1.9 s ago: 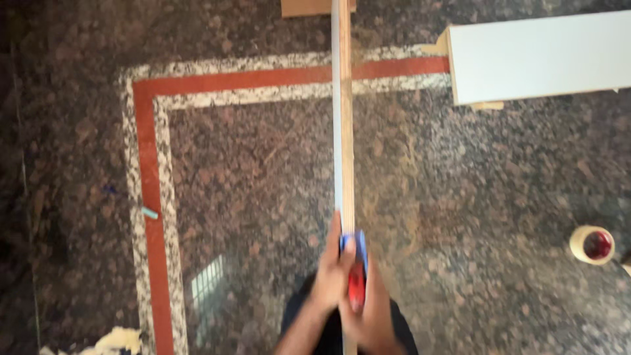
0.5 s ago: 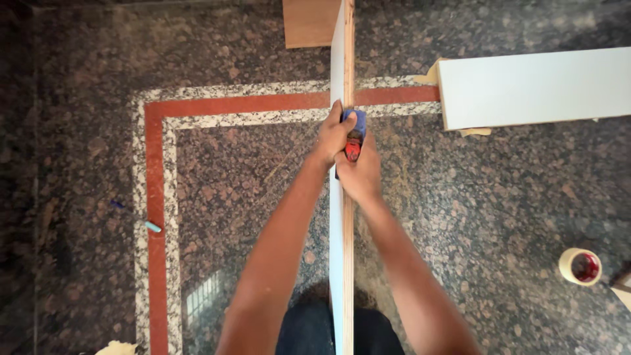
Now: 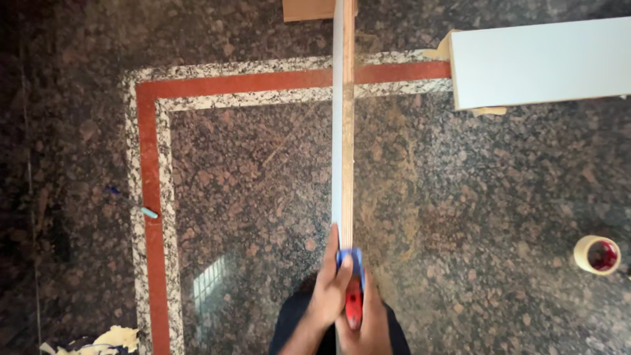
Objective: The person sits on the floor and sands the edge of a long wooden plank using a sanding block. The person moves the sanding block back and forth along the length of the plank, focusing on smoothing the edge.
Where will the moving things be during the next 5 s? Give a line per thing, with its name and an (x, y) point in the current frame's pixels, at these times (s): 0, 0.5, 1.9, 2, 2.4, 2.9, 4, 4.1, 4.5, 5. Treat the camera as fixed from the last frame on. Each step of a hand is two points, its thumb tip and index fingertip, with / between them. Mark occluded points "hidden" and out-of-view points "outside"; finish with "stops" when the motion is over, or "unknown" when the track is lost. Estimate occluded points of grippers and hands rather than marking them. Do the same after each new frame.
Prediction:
blue and red sanding block (hand plane): (352, 290) (354, 92) (354, 293) (354, 267) (355, 84) (351, 290) (350, 261) (351, 202) (357, 69) (351, 237)
left hand: (348, 258)/(333, 229) (357, 60)/(355, 58) (350, 262)/(332, 231) (351, 238)/(332, 210) (355, 53)/(346, 48) (346, 260)/(328, 229) (349, 232)/(331, 205) (348, 172)/(330, 150) (358, 39)/(355, 39) (347, 209)/(331, 184)
right hand: (336, 304)/(360, 262) (339, 97)/(356, 77) (336, 303)/(365, 267) (339, 279)/(361, 244) (343, 94)/(355, 80) (333, 297)/(362, 261) (334, 271)/(359, 239) (338, 213)/(355, 180) (341, 79)/(357, 65) (335, 251)/(351, 217)

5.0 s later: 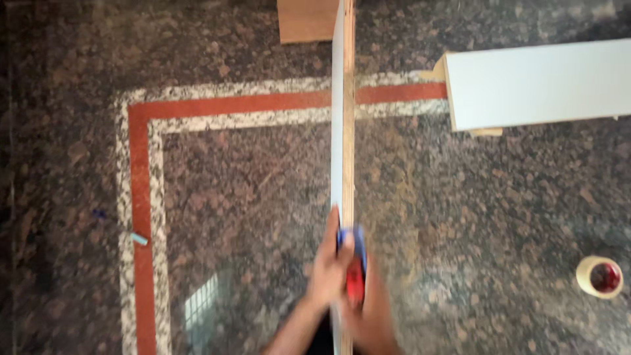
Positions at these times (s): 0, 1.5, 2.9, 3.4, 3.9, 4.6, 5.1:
long white-faced wooden plank: (345, 179) (343, 177) (334, 190) (328, 192) (327, 183) (315, 177) (342, 178)
blue and red sanding block (hand plane): (354, 268) (453, 225) (440, 189) (439, 195) (443, 189) (441, 189) (446, 209)
left hand: (349, 237)/(331, 209) (352, 268)/(332, 238) (352, 266)/(334, 238) (346, 269)/(331, 243) (354, 274)/(346, 261) (345, 251)/(339, 237) (354, 272)/(337, 247)
right hand: (338, 284)/(354, 247) (442, 236)/(470, 215) (430, 189)/(442, 180) (428, 194)/(441, 184) (428, 191)/(440, 180) (429, 184)/(442, 173) (428, 207)/(452, 212)

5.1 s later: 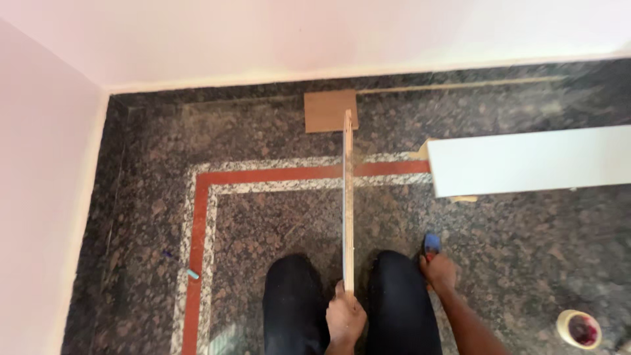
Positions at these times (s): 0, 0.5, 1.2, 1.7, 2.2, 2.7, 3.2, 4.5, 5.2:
blue and red sanding block (hand plane): (432, 254) (394, 247) (350, 265) (348, 293) (350, 212) (349, 208) (349, 205) (346, 184) (348, 224)
left hand: (353, 297)/(342, 278) (359, 254)/(337, 238) (349, 251)/(342, 234) (347, 271)/(339, 253) (351, 188)/(343, 178) (352, 301)/(338, 270) (354, 293)/(339, 274) (347, 176)/(344, 173) (350, 203)/(335, 190)
right hand: (417, 253)/(437, 258) (387, 248)/(398, 262) (346, 284)/(364, 257) (341, 302)/(359, 270) (343, 217)/(359, 193) (342, 215)/(354, 192) (341, 213)/(354, 191) (339, 195)/(346, 176) (338, 228)/(355, 203)

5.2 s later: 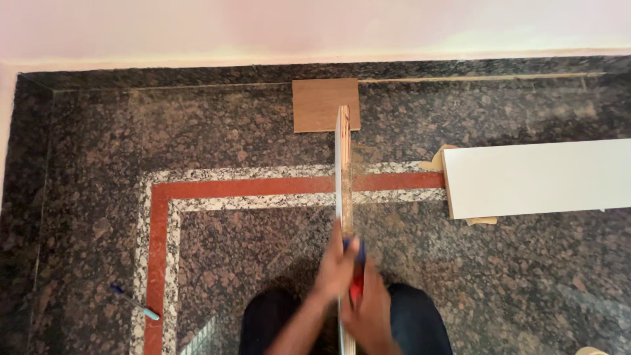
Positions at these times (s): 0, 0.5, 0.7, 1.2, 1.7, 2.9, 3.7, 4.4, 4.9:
blue and red sanding block (hand plane): (355, 272) (354, 267) (359, 322) (356, 176) (356, 247) (354, 176) (357, 143) (360, 230) (355, 216)
left hand: (356, 239)/(335, 216) (352, 234)/(341, 215) (355, 289)/(333, 262) (354, 147)/(350, 147) (355, 215)/(340, 197) (356, 143)/(353, 146) (358, 121)/(356, 127) (358, 198)/(343, 183) (356, 184)/(355, 179)
right hand: (344, 282)/(366, 250) (342, 279)/(361, 248) (345, 331)/(368, 298) (344, 188)/(355, 175) (346, 260)/(363, 231) (342, 182)/(355, 167) (344, 152)/(355, 140) (347, 239)/(361, 211) (347, 227)/(350, 210)

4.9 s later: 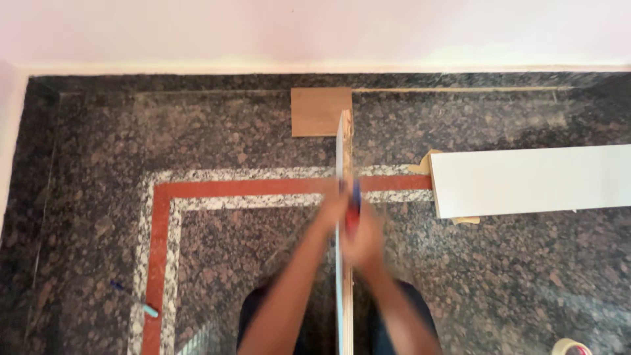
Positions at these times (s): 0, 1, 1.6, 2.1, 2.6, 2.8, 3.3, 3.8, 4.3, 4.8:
long white-faced wooden plank: (344, 237) (344, 237) (344, 237) (340, 239) (326, 242) (326, 248) (322, 250) (327, 252) (325, 228) (325, 228)
blue and red sanding block (hand plane): (352, 209) (354, 264) (358, 196) (432, 269) (475, 320) (473, 354) (476, 347) (398, 288) (339, 269) (327, 209)
left hand: (352, 181)/(351, 178) (351, 233)/(345, 224) (361, 166)/(353, 174) (349, 195)/(344, 185) (342, 179)/(329, 181) (341, 193)/(330, 192) (339, 253)/(319, 241) (340, 264)/(312, 246) (342, 257)/(316, 240) (327, 197)/(324, 184)
right hand: (345, 216)/(348, 201) (343, 273)/(365, 243) (350, 200)/(360, 179) (427, 267)/(430, 264) (469, 311)/(470, 319) (464, 341)/(475, 347) (471, 343)/(475, 345) (392, 289)/(406, 269) (329, 279)/(339, 255) (317, 219)/(334, 195)

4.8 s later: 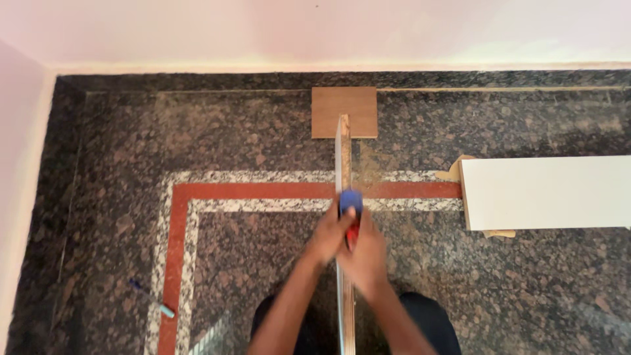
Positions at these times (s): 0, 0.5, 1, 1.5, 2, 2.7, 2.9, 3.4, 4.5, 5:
blue and red sanding block (hand plane): (351, 223) (353, 233) (353, 162) (357, 232) (355, 153) (351, 159) (356, 158) (357, 237) (355, 180) (355, 189)
left hand: (351, 211)/(347, 195) (355, 207)/(335, 192) (355, 131)/(350, 137) (353, 200)/(339, 190) (355, 127)/(352, 131) (353, 132)/(340, 130) (356, 134)/(349, 136) (356, 205)/(339, 192) (356, 147)/(346, 144) unknown
right hand: (340, 235)/(358, 209) (344, 242)/(354, 218) (346, 166)/(356, 154) (349, 241)/(360, 215) (343, 159)/(351, 142) (333, 158)/(343, 137) (338, 161)/(348, 139) (342, 245)/(357, 221) (345, 184)/(358, 162) (347, 187)/(353, 175)

